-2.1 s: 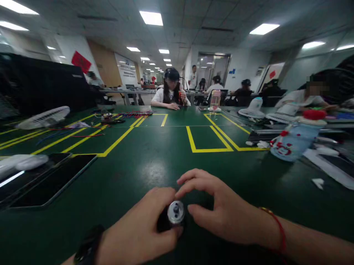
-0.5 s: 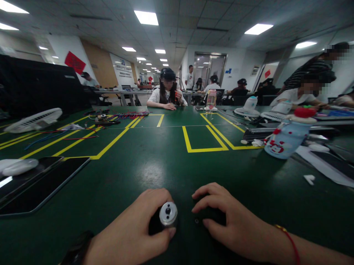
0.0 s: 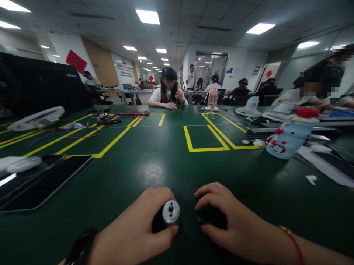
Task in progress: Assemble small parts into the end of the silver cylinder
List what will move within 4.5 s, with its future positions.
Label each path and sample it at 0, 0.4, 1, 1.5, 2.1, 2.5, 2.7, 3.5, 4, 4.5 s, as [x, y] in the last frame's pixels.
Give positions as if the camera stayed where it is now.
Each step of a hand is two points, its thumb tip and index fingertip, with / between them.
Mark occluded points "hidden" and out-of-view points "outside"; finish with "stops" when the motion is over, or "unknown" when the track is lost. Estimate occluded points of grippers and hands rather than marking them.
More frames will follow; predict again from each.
small dark metal ring: [199, 219] [176, 203] [171, 207] [171, 208] [197, 210] [200, 218] [200, 218] [196, 207] [171, 207] [171, 208]
right hand: [208, 228]/[198, 213] [181, 207]/[176, 203] [187, 209]/[170, 204] [184, 213]/[169, 206] [203, 212]/[198, 209] [205, 224]/[200, 219] [206, 224]/[200, 219] [199, 212]/[196, 206] [178, 213]/[170, 205] [180, 209]/[170, 206]

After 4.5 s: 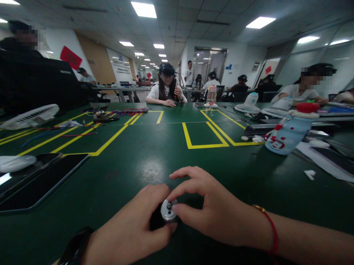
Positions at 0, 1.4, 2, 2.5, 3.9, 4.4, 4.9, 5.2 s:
small dark metal ring: [169, 205] [201, 215] [199, 208] [170, 201] [169, 197] [197, 216] stops
left hand: [168, 222]/[173, 216] [166, 230]/[178, 199] [164, 228]/[174, 209] [166, 227]/[176, 208] [166, 225]/[175, 210] [161, 227]/[173, 212] stops
right hand: [178, 206]/[169, 203] [217, 211]/[210, 204] [202, 213]/[199, 207] [175, 205]/[170, 202] [176, 199]/[171, 199] [203, 220]/[197, 218] [208, 226]/[198, 214] [205, 222]/[199, 217]

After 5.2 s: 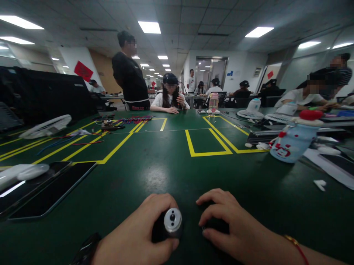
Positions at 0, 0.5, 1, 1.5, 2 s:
small dark metal ring: [202, 229] [172, 212] [171, 217] stops
left hand: [164, 242]/[177, 223] [169, 246]/[175, 224] [169, 246]/[179, 222] [169, 249]/[176, 219] [173, 243]/[174, 223]
right hand: [209, 235]/[202, 229] [180, 217]/[175, 214] [177, 219]/[169, 217] [182, 221]/[170, 214] [177, 218]/[168, 219]

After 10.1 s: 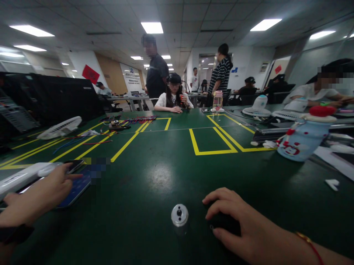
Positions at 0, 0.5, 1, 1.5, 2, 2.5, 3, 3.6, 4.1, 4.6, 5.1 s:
small dark metal ring: [211, 227] [211, 227] [205, 229] [203, 212] [178, 211] [178, 213] [181, 211] [177, 213] [195, 202] [208, 219] [203, 213]
right hand: [219, 232]/[210, 222] [218, 232]/[210, 222] [210, 233]/[203, 228] [206, 215]/[204, 214] [180, 210]/[175, 211] [182, 215]/[174, 217] [201, 224]/[190, 209] [180, 221]/[177, 216] [199, 208]/[195, 206] [217, 229]/[206, 215] [210, 217]/[205, 214]

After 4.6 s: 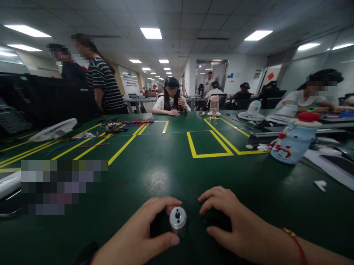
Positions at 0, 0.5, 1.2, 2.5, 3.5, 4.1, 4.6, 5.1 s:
small dark metal ring: [205, 221] [201, 215] [176, 211] [178, 214] [193, 205] [201, 224] [203, 225] [182, 203]
left hand: [173, 237]/[180, 205] [175, 236]/[181, 212] [176, 240]/[179, 221] [167, 237]/[179, 206] [144, 198]/[162, 190] [158, 213]/[175, 195] [180, 236]/[182, 212] [179, 238]/[181, 214]
right hand: [214, 230]/[203, 217] [207, 219]/[202, 215] [183, 214]/[177, 210] [184, 221]/[177, 215] [196, 208]/[194, 206] [209, 228]/[203, 228] [216, 224]/[202, 216] [192, 204]/[182, 206]

